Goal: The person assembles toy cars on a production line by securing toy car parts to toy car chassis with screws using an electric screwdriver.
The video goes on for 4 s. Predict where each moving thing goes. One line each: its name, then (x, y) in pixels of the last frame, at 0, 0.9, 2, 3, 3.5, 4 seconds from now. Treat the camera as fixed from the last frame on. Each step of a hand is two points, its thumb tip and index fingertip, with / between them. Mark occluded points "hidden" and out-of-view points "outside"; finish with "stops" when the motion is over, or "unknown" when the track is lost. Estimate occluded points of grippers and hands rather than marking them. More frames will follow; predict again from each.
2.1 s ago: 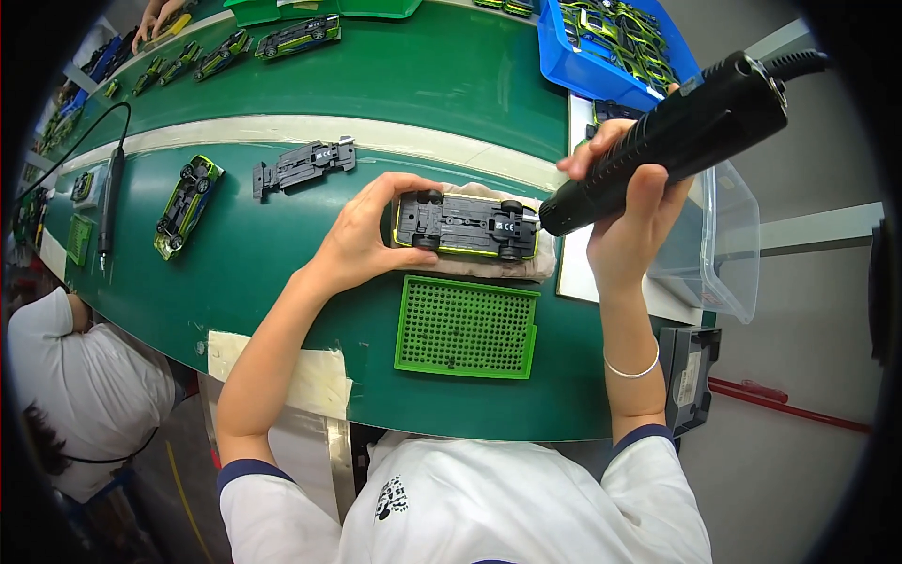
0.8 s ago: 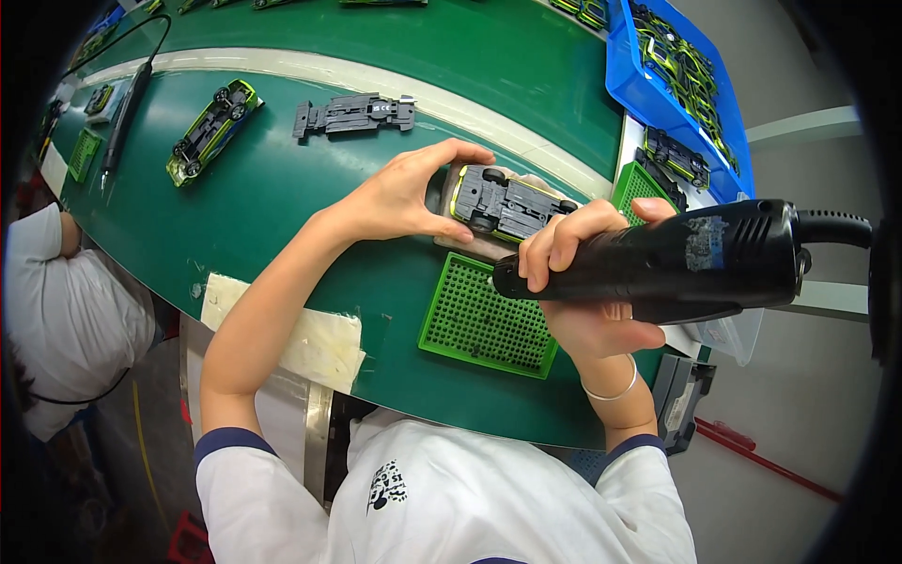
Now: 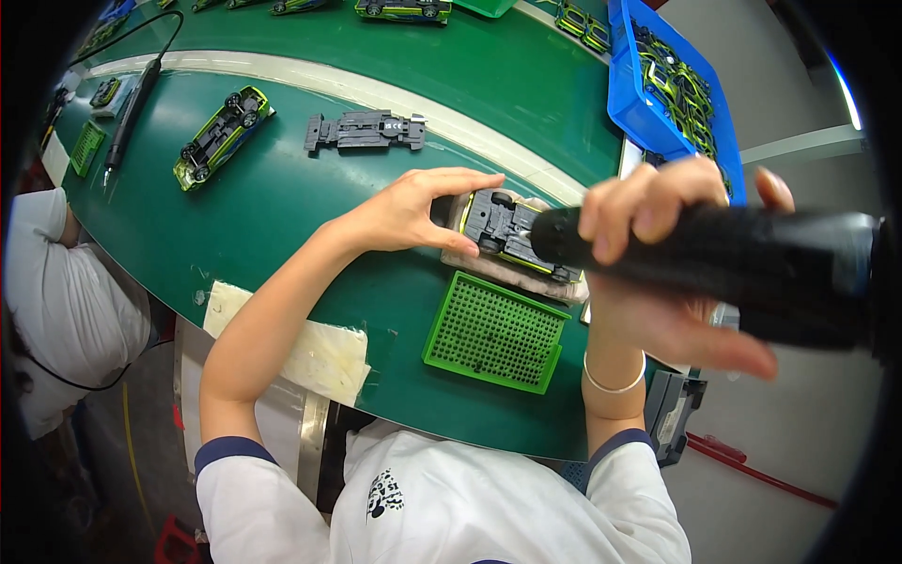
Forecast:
black electric screwdriver: (712, 265) (639, 125) (790, 286) (811, 323) stops
lime green toy car: (519, 237) (509, 238) (547, 248) (241, 193) (239, 185) (226, 202)
lime green toy car: (403, 8) (403, 8) (403, 8) (403, 8) (403, 8) (446, 25)
left hand: (472, 255)/(502, 180) (478, 262)/(502, 201) (537, 289)/(540, 205) (238, 231)/(196, 205) (242, 188)/(194, 142) (427, 44)/outside
right hand: (759, 413)/(779, 151) (638, 227)/(563, 77) (835, 416)/(861, 267) (857, 388)/(860, 310) (855, 386)/(860, 314) (855, 369)/(858, 305)

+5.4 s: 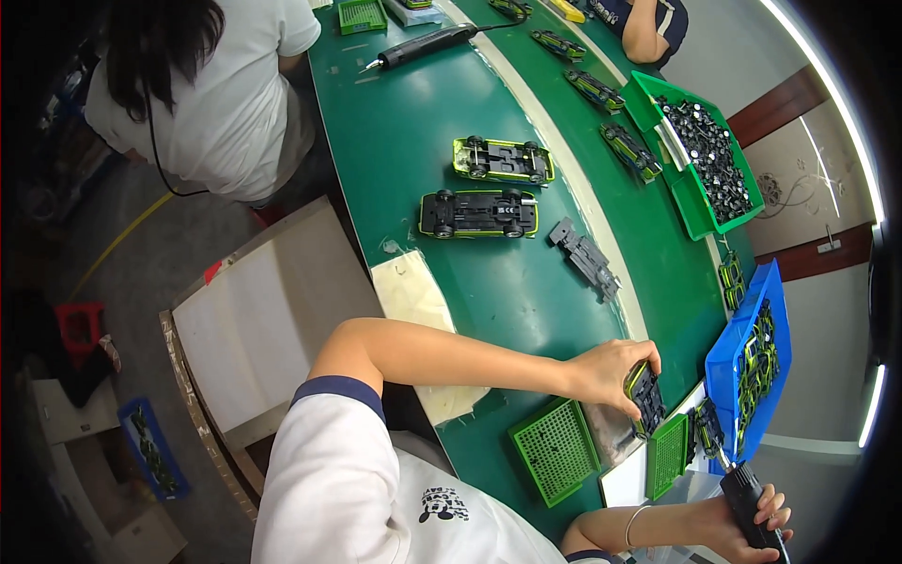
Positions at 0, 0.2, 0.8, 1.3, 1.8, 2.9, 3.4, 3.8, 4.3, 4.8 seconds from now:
black electric screwdriver: (753, 513) (752, 519) (749, 526) (749, 530) (754, 522) (687, 500) (682, 502) (718, 532) (729, 485) (724, 475)
lime green toy car: (644, 398) (635, 403) (633, 406) (633, 406) (635, 407) (627, 407) (626, 405) stops
left hand: (636, 414)/(653, 368) (612, 412)/(642, 370) (487, 211)/(472, 179) (546, 247)/(542, 220) (599, 396)/(654, 352) (590, 401)/(648, 366) (587, 400)/(640, 363) (583, 395)/(628, 369) unknown
right hand: (780, 558)/(789, 533) (774, 557)/(783, 530) (764, 559)/(786, 523) (765, 561)/(785, 527) outside/(797, 514) (667, 525)/(693, 461) (655, 530)/(681, 467) outside/(750, 504) (717, 516)/(742, 452) (711, 502)/(732, 439)

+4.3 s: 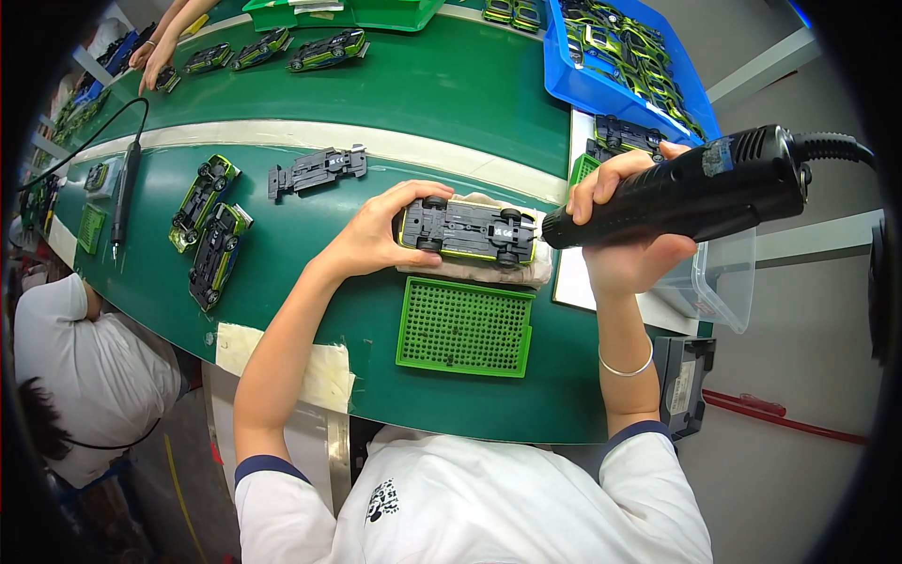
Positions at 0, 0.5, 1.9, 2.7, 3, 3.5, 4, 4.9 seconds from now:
black electric screwdriver: (676, 192) (656, 186) (553, 260) (462, 108) (462, 128) (720, 206) (807, 287) (802, 262)
lime green toy car: (468, 232) (466, 232) (460, 227) (459, 232) (460, 231) (465, 227) (263, 55) (479, 106)
right hand: (697, 256)/(655, 135) (666, 243)/(625, 134) (575, 361)/(528, 198) (478, 169)/(435, 71) (528, 188)/(442, 61) (796, 388)/(811, 133) (851, 375)/(856, 281) (849, 361)/(853, 264)

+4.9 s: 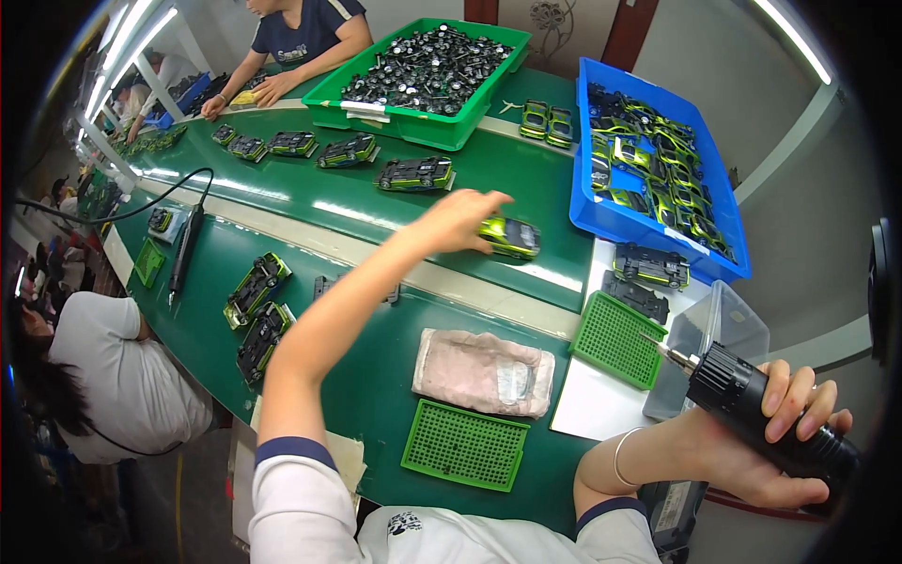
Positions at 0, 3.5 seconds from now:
black electric screwdriver: (772, 420) (774, 453)
lime green toy car: (505, 235) (307, 429)
left hand: (474, 248)/(495, 197) (218, 553)/(202, 545)
right hand: (800, 518)/(834, 414) (818, 501)/(820, 459)

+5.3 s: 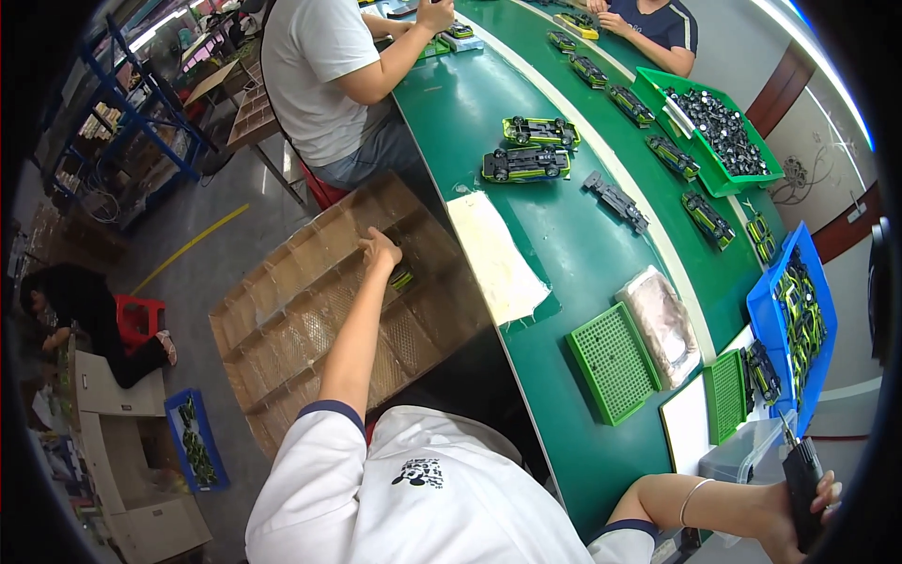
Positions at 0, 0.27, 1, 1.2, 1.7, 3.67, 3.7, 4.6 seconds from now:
black electric screwdriver: hidden (802, 509) (809, 496) (814, 483) (816, 469) (734, 366) (734, 363) (751, 238)
lime green toy car: (708, 221) (708, 221) (708, 221) (708, 221) (719, 214) (667, 321) stops
left hand: (402, 246)/(372, 230) (400, 268)/(369, 262) (530, 167)/(527, 141) (683, 225)/(697, 201) (721, 205)/(721, 209) (633, 313)/(673, 289) (632, 313)/(673, 289) (633, 315)/(664, 291)

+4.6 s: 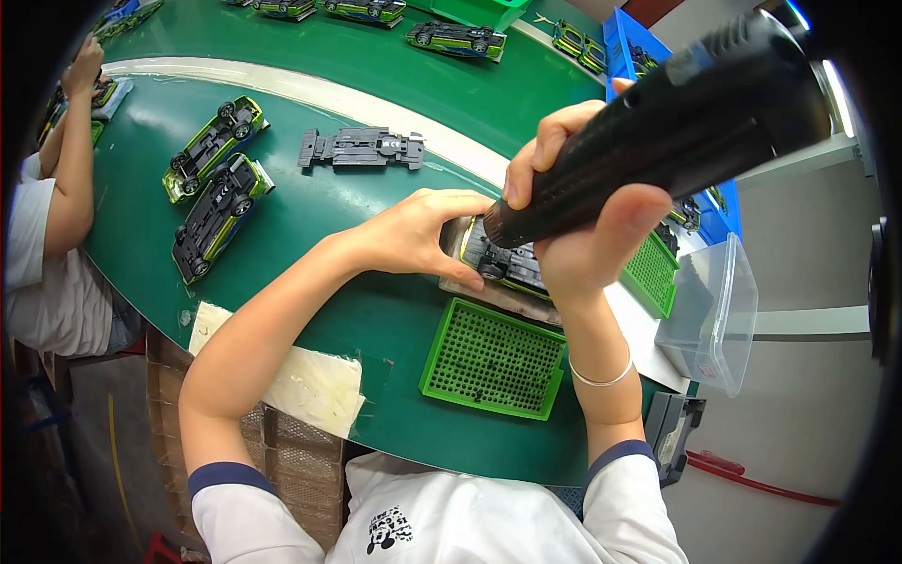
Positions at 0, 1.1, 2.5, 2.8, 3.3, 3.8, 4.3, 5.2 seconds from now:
black electric screwdriver: (655, 141) (652, 317) (766, 288) (759, 276) (741, 253) (763, 283) (775, 328) (793, 324)
lime green toy car: (519, 265) (519, 257) (551, 268) (547, 268) (537, 268) (554, 271) (559, 273) (510, 35)
left hand: (475, 287)/(495, 218) (479, 282)/(510, 210) (518, 295)/(555, 270) (514, 294)/(554, 270) (514, 299)/(552, 273) (531, 269)/(555, 249) (600, 229)/(609, 183) (419, 65)/outside
right hand: (687, 217)/(606, 68) (686, 441)/(670, 227) (770, 352)/(741, 219) (757, 336)/(726, 211) (739, 321)/(693, 195) (769, 358)/(737, 214) (812, 396)/(826, 309) (855, 370)/(846, 343)

